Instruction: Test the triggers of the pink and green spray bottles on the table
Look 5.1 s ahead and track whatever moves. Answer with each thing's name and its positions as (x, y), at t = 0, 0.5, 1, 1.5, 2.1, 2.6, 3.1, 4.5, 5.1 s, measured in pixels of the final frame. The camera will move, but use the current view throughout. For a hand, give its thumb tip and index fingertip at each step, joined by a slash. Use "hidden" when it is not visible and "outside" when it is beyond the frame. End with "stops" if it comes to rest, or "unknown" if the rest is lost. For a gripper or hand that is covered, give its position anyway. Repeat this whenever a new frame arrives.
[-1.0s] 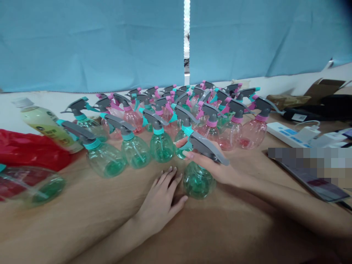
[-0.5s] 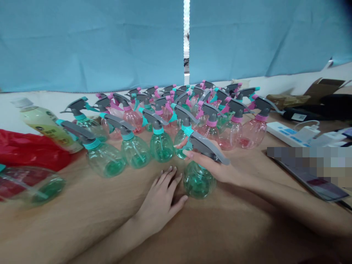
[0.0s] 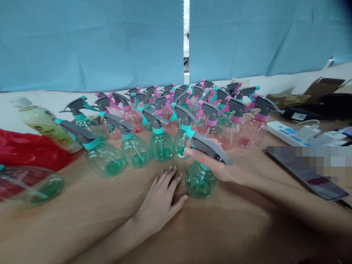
green spray bottle: (202, 171) (201, 170) (200, 170) (199, 170) (198, 170) (199, 171) (201, 171) (138, 203) (65, 195)
left hand: (186, 196)/(182, 176) (186, 196)/(182, 175) (185, 196)/(182, 178) (185, 196)/(182, 177) (185, 196)/(183, 177) (186, 196)/(183, 177) (185, 197)/(182, 176) (147, 222)/(125, 191) (57, 212)/(37, 193)
right hand: (187, 152)/(194, 161) (187, 154)/(187, 158) (186, 155)/(177, 143) (184, 158)/(175, 142) (182, 164)/(175, 140) (187, 167)/(178, 143) (184, 156)/(187, 160) (79, 214)/(94, 182) (19, 227)/(27, 188)

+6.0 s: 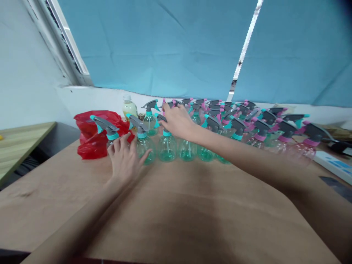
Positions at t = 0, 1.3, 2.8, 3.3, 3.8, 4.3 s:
green spray bottle: (167, 142) (218, 179) (249, 170) stops
left hand: (150, 148)/(140, 135) (238, 196)/(225, 166) (232, 192)/(226, 172) (232, 191)/(226, 173) stops
right hand: (162, 121)/(164, 111) (256, 195)/(233, 152) (251, 145)/(245, 152) (249, 146)/(243, 143) stops

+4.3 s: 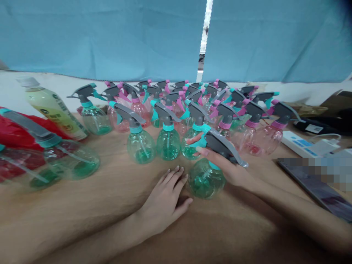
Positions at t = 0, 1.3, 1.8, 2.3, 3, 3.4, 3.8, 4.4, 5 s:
right hand: (199, 150)/(193, 145) (198, 151)/(193, 145) (201, 148)/(202, 157) (200, 150)/(198, 152) (200, 151)/(194, 145) (200, 152)/(194, 145) (201, 152)/(194, 145) (200, 151)/(195, 145) (201, 150)/(198, 151)

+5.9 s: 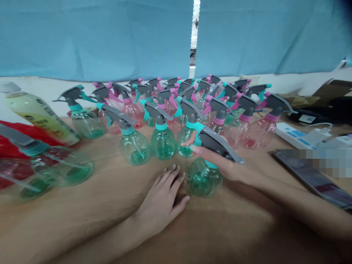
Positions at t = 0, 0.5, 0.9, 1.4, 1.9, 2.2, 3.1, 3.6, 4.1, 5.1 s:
right hand: (193, 149)/(195, 153) (194, 151)/(191, 147) (195, 151)/(194, 149) (195, 150)/(192, 148) (194, 151)/(191, 148) (193, 151)/(196, 153) (193, 159)/(194, 160) (191, 161)/(187, 153) (191, 160)/(187, 152) (191, 158)/(192, 157)

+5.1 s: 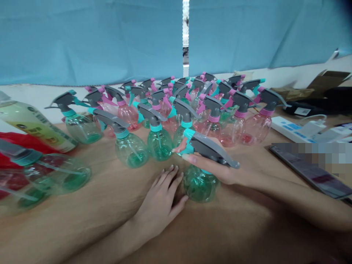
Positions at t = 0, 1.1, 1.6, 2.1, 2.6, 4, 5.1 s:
green spray bottle: (202, 175) (201, 176) (192, 176) (147, 198) (99, 198) (95, 159) (96, 157)
green spray bottle: (130, 146) (130, 146) (130, 146) (130, 146) (130, 146) (124, 157) (193, 198)
left hand: (185, 196)/(184, 177) (184, 198)/(182, 167) (187, 203)/(178, 170) (155, 219)/(136, 188) (104, 216)/(91, 199) (94, 176)/(81, 166) (209, 235)/(190, 183)
right hand: (185, 159)/(186, 158) (184, 160)/(181, 153) (175, 159)/(171, 146) (102, 189)/(107, 172) (24, 236)/(50, 158) (106, 133)/(103, 122) (213, 259)/(183, 180)

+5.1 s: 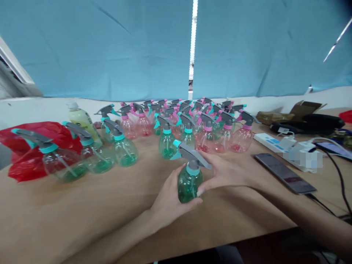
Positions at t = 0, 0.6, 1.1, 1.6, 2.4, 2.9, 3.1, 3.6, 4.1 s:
green spray bottle: (190, 180) (203, 174) (196, 168) (194, 157) stops
left hand: (199, 199)/(188, 166) (211, 194)/(203, 163) (196, 191)/(191, 157) (185, 181)/(184, 162) (186, 180)/(184, 165) unknown
right hand: (198, 194)/(184, 155) (190, 159)/(186, 150) (184, 150)/(180, 144) (184, 143)/(181, 136) (187, 140)/(183, 140) (187, 142)/(183, 138) stops

